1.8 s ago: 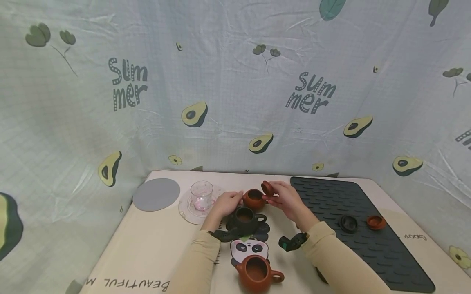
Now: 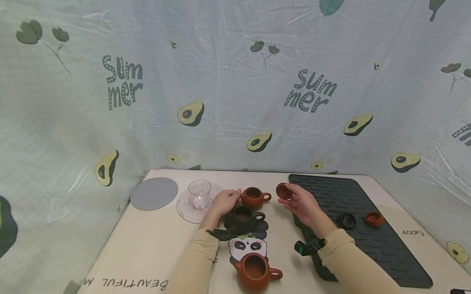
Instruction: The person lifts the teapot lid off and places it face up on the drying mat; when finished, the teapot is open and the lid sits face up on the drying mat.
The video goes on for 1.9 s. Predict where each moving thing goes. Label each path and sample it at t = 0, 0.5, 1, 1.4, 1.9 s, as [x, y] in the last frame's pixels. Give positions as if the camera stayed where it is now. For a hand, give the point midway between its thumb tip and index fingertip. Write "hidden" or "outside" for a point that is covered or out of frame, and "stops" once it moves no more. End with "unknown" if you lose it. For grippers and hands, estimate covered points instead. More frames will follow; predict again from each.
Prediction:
small reddish-brown clay teapot lid: [283, 191] [288, 190] [297, 193] [306, 197] [312, 201]
right hand: [282, 185] [285, 187] [287, 192] [295, 198] [305, 200]

